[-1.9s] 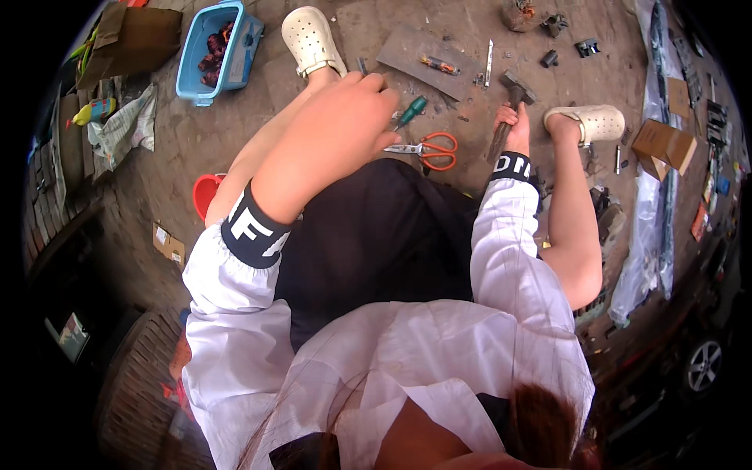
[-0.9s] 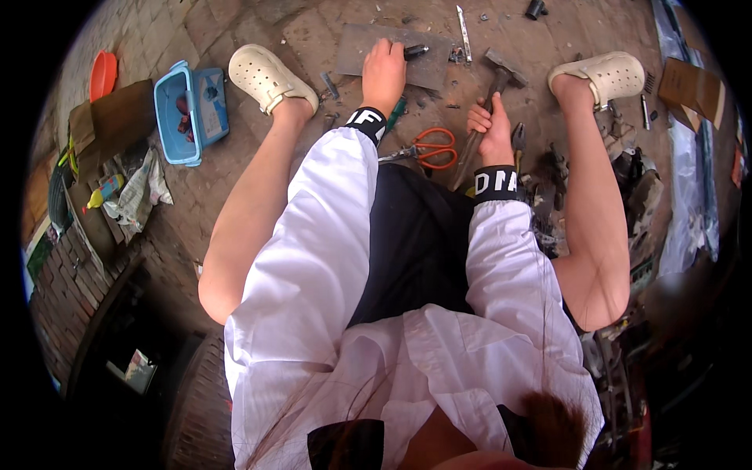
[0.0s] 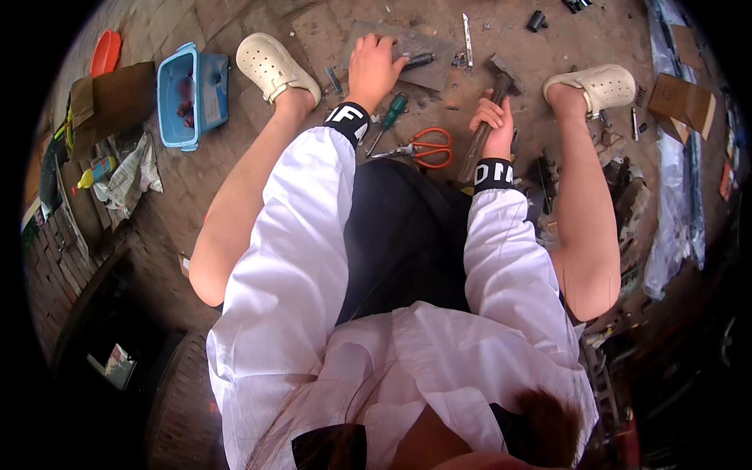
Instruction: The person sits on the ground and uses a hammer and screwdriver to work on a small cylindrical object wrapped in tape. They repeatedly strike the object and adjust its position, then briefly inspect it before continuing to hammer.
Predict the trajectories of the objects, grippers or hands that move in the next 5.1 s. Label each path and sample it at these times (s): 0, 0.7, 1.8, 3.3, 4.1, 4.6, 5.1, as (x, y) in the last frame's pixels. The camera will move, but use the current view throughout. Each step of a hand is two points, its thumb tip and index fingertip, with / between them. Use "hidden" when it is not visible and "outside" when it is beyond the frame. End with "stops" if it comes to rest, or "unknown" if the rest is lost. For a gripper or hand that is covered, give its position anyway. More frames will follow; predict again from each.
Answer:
hammer with dark handle: (491, 108) (467, 181) (599, 71) (445, 90) (459, 81) (490, 72) (434, 89)
small tape-wrapped cylinder: (416, 61) (398, 76) (398, 76) (385, 90) (393, 59) (377, 67) (377, 67)
left hand: (402, 59)/(393, 43) (337, 164)/(329, 135) (302, 211)/(287, 176) (379, 97)/(376, 83) (384, 56)/(369, 42) (289, 96)/(287, 88) (305, 86)/(301, 80)
right hand: (507, 93)/(499, 101) (464, 153)/(459, 169) (553, 126)/(511, 126) (446, 109)/(445, 136) (466, 103)/(461, 131) (469, 106)/(457, 111) (435, 105)/(445, 128)

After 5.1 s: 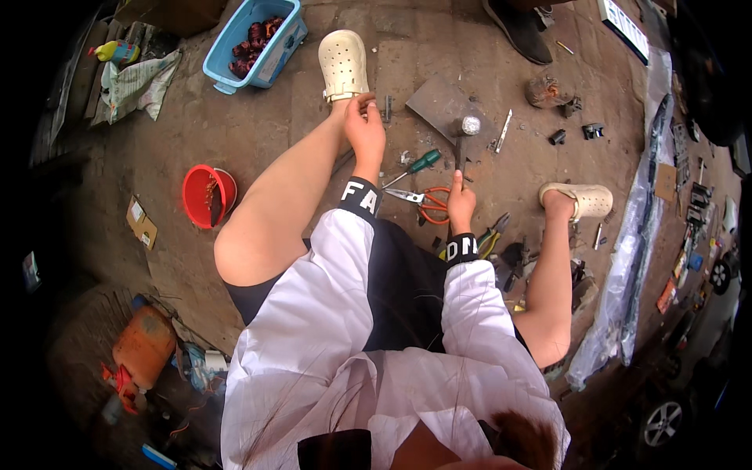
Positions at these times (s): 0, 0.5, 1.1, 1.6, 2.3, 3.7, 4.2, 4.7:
hammer with dark handle: (461, 159) (459, 151) (441, 142) (439, 137) (404, 118) hidden hidden hidden
left hand: (372, 102)/(371, 95) (400, 87)/(403, 79) (265, 150)/(267, 111) (317, 225)/(322, 185) (351, 167)/(354, 149) unknown
right hand: (457, 172)/(452, 194) (454, 162)/(447, 185) (454, 133)/(452, 139) (452, 153)/(467, 151) (416, 154)/(431, 142) unknown

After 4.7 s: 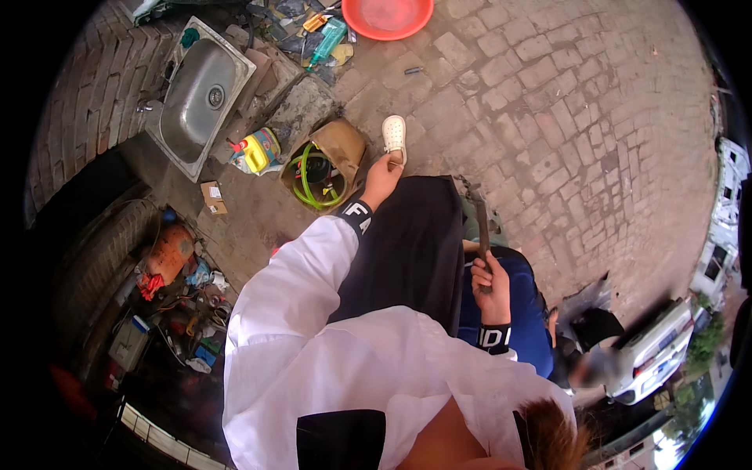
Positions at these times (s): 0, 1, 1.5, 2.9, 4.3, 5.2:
hammer with dark handle: (483, 233) (478, 150) (487, 124) (332, 389) (399, 444) (412, 353)
small tape-wrapped cylinder: (414, 70) (416, 73) (315, 31) (399, 423) (431, 362) (303, 304)
left hand: (401, 169)/(399, 166) (412, 80)/(417, 81) (331, 71)/(344, 49) (401, 407)/(407, 411) (427, 358)/(430, 351) (300, 309)/(295, 305)
right hand: (490, 255)/(485, 259) (490, 189)/(484, 187) (514, 164)/(511, 171) (293, 363)/(313, 358) (369, 419)/(372, 417) (400, 332)/(396, 332)

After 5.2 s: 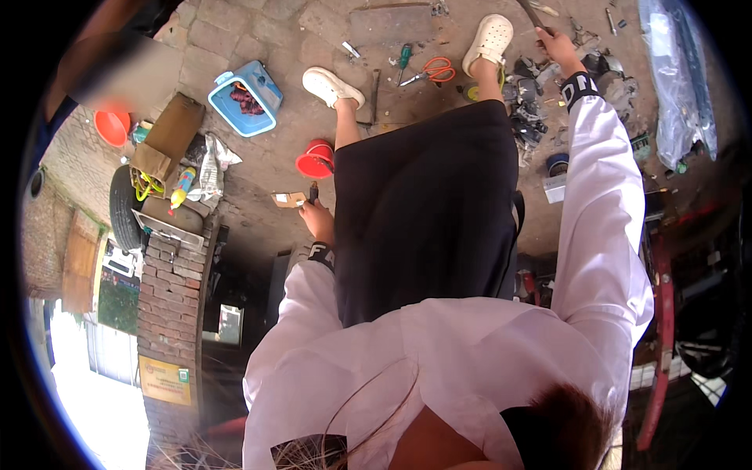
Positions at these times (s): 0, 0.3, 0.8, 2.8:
small tape-wrapped cylinder: (314, 193) (333, 193) (334, 161) (427, 196)
left hand: (318, 201)/(312, 204) (336, 197)/(331, 203) (325, 174)/(347, 164) (421, 201)/(413, 201)
right hand: (536, 28)/(540, 37) (540, 105)/(560, 108) (376, 193)/(361, 186) (444, 195)/(441, 186)

